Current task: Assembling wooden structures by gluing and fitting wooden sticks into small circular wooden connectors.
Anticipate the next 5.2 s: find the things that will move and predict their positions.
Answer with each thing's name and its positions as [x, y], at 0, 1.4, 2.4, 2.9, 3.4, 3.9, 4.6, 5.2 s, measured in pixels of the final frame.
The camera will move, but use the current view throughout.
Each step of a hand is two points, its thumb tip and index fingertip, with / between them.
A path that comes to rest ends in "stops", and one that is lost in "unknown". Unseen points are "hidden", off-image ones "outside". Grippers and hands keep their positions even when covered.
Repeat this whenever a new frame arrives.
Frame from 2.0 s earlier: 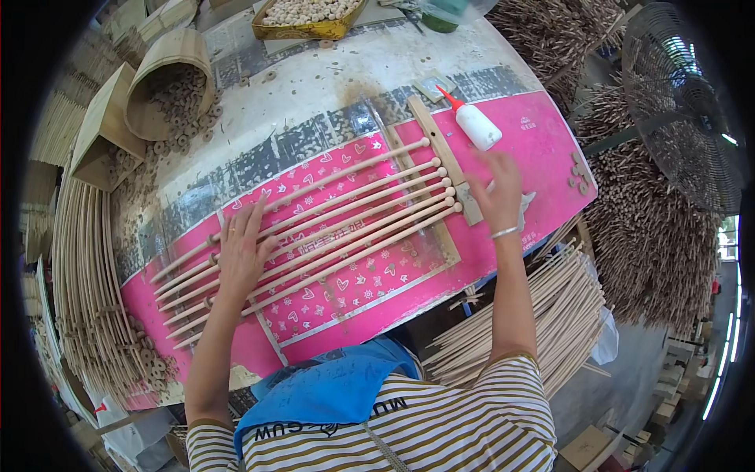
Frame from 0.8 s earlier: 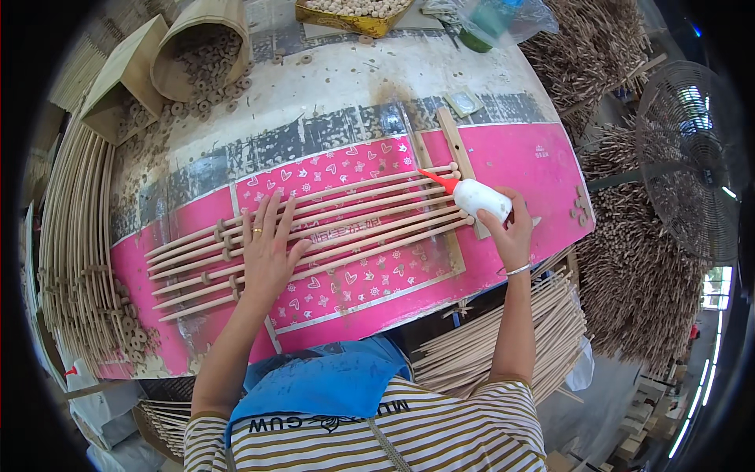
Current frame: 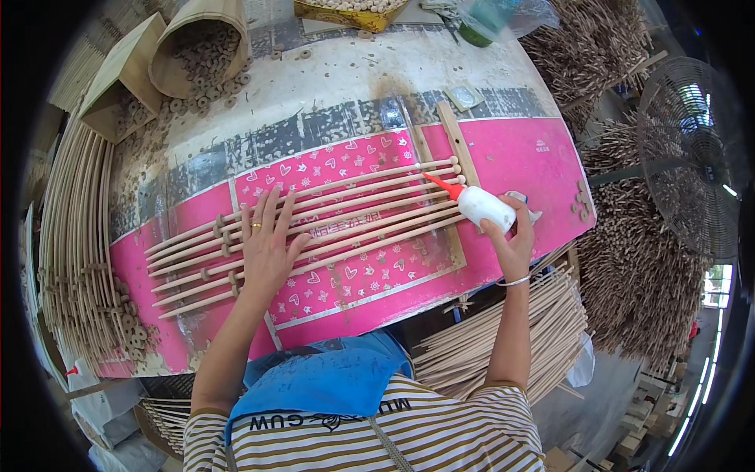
white glue bottle with red nozzle: [481, 206] [481, 232] [485, 253] [486, 260] [484, 262] [505, 133] [511, 131] [499, 132]
right hand: [482, 221]/[500, 201] [481, 248]/[502, 227] [483, 269]/[506, 249] [484, 277]/[506, 257] [486, 276]/[506, 253] [507, 150]/[517, 132] [496, 138]/[515, 129] [475, 196]/[477, 182]

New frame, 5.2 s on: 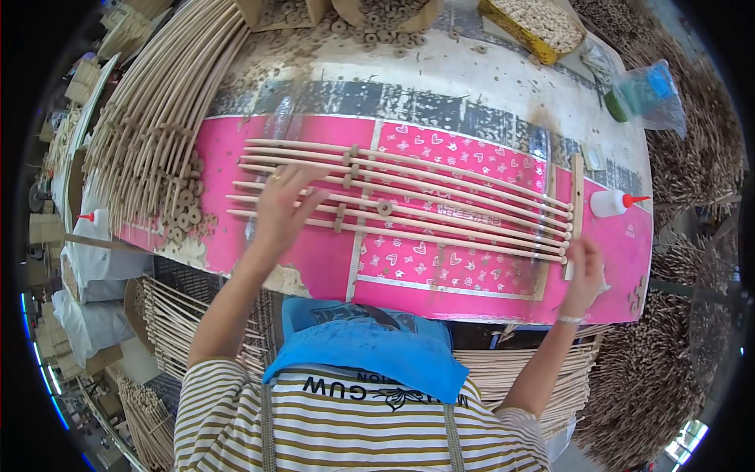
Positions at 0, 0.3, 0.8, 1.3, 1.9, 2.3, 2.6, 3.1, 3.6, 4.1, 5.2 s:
ball-tipped wooden stick with ring: [399, 235] [394, 235] [398, 259] [386, 236] [395, 244] [386, 247] [381, 250] [394, 240] [403, 233] stops
ball-tipped wooden stick with ring: [399, 221] [399, 221] [399, 221] [399, 221] [399, 221] [399, 221] [399, 221] [399, 221] [399, 221] [404, 212] [401, 250]
left hand: [330, 201]/[330, 178] [310, 235]/[311, 224] [317, 269]/[317, 260] [285, 255]/[284, 246] [335, 266]/[349, 249] [333, 260]/[344, 248] [343, 258]/[352, 247] [379, 247]/[390, 238] [404, 239]/[416, 227] [386, 225]/[400, 214] [394, 271]/[417, 244]
right hand: [572, 247]/[578, 236] [408, 282]/[399, 273] [335, 275]/[333, 254] [446, 231]/[436, 222] [461, 244]/[457, 230] [496, 255]/[488, 242] [505, 269]/[500, 250] [528, 273]/[519, 270] [522, 281]/[522, 277] [487, 275]/[485, 262] [423, 269]/[421, 250]

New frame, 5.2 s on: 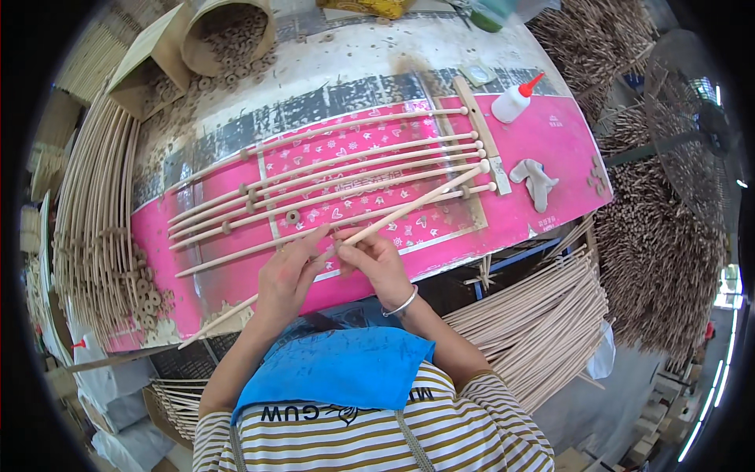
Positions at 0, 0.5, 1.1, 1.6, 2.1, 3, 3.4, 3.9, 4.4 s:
ball-tipped wooden stick with ring: [324, 198] [324, 198] [324, 198] [324, 198] [324, 198] [323, 202] [321, 202] [289, 231] [327, 227]
left hand: [319, 264]/[324, 230] [302, 275]/[309, 260] [324, 261]/[335, 245] [347, 248]/[363, 227] [263, 234]/[262, 218] [290, 222]/[288, 210] [221, 200]/[216, 182] [269, 247]/[268, 235] [286, 255]/[283, 217]
right hand: [343, 250]/[336, 235] [432, 212]/[419, 204] [462, 219]/[456, 224] [477, 223]/[482, 218] [486, 232]/[482, 226] [355, 204]/[352, 193] [349, 198]/[346, 188] [314, 223]/[312, 216] [303, 244]/[299, 231]

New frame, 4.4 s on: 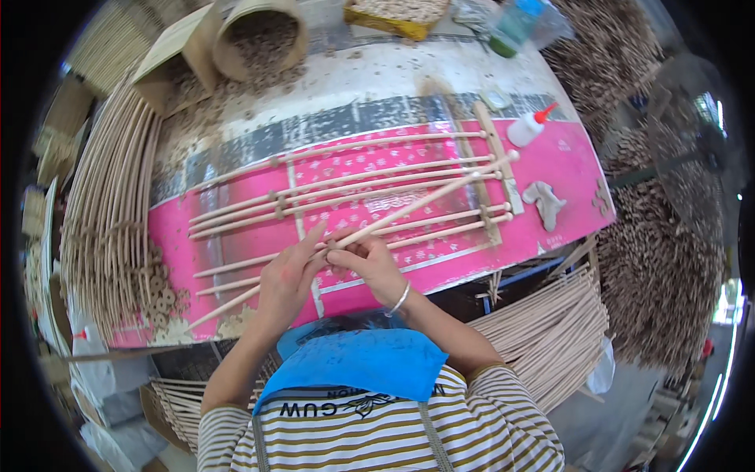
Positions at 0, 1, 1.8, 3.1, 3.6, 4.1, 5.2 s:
ball-tipped wooden stick with ring: [354, 237] [343, 250] [355, 227] stops
ball-tipped wooden stick with ring: [342, 199] [342, 199] [342, 199] [337, 223] [330, 238] [335, 248] [352, 230]
left hand: [318, 261]/[319, 225] [288, 275]/[290, 263] [336, 231]/[342, 221] [282, 248]/[291, 229] [328, 249]/[332, 216] [317, 265]/[324, 238] [343, 235]/[351, 222]
right hand: [335, 251]/[331, 239] [451, 217]/[442, 208] [511, 222]/[500, 225] [403, 196]/[389, 201] [359, 223]/[348, 224] [413, 216]/[406, 207] [479, 216]/[473, 218]

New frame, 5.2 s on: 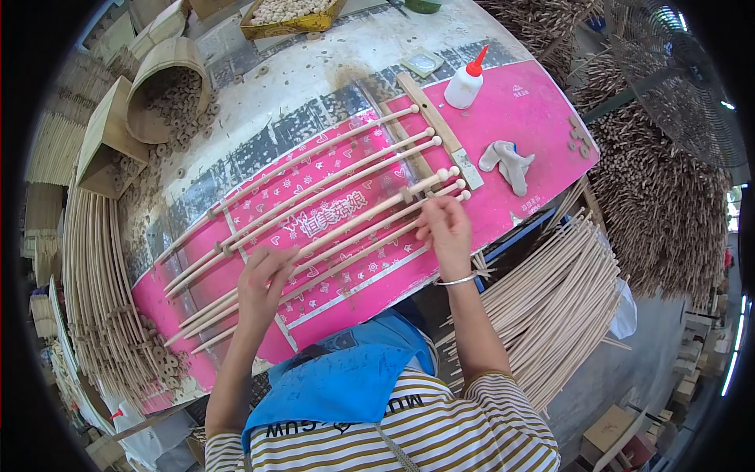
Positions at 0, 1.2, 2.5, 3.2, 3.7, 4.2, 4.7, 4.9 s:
ball-tipped wooden stick with ring: [309, 250] [307, 233] stops
ball-tipped wooden stick with ring: [298, 208] [286, 220] [289, 267] [289, 266] [298, 248] [306, 218] [300, 221] [300, 221]
left hand: [289, 268]/[292, 253] [250, 250]/[260, 228] [254, 300]/[251, 274] [258, 294]/[260, 280] [268, 267]/[272, 254] [297, 221]/[299, 211] [268, 218]/[271, 203] [258, 225]/[263, 210]
right hand: [426, 204]/[422, 207] [356, 224]/[348, 215] [356, 216]/[345, 209] [379, 211]/[373, 204] [406, 193]/[405, 200] [436, 199]/[424, 197] [407, 209]/[394, 210] [364, 211]/[353, 208]

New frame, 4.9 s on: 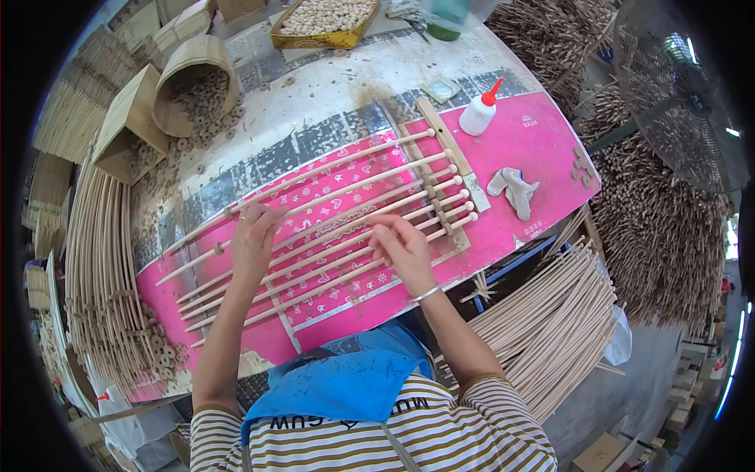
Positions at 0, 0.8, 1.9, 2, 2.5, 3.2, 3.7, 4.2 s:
ball-tipped wooden stick with ring: [300, 209] [293, 255] [293, 270] [294, 268] [302, 249] [313, 217] [301, 216] [301, 216]
ball-tipped wooden stick with ring: [295, 181] [295, 181] [295, 181] [295, 181] [295, 181] [295, 181] [293, 184] [306, 230]
left hand: [275, 227]/[282, 213] [262, 280]/[260, 256] [256, 299]/[258, 285] [257, 297]/[258, 284] [267, 272]/[269, 257] [304, 224]/[307, 212] [248, 209]/[256, 195] [225, 289]/[222, 263]
right hand: [381, 224]/[369, 221] [323, 233]/[307, 241] [388, 214]/[380, 207] [388, 216]/[379, 207] [404, 206]/[402, 210] [428, 212]/[420, 210] [389, 221]/[380, 220] [327, 208]/[313, 216]

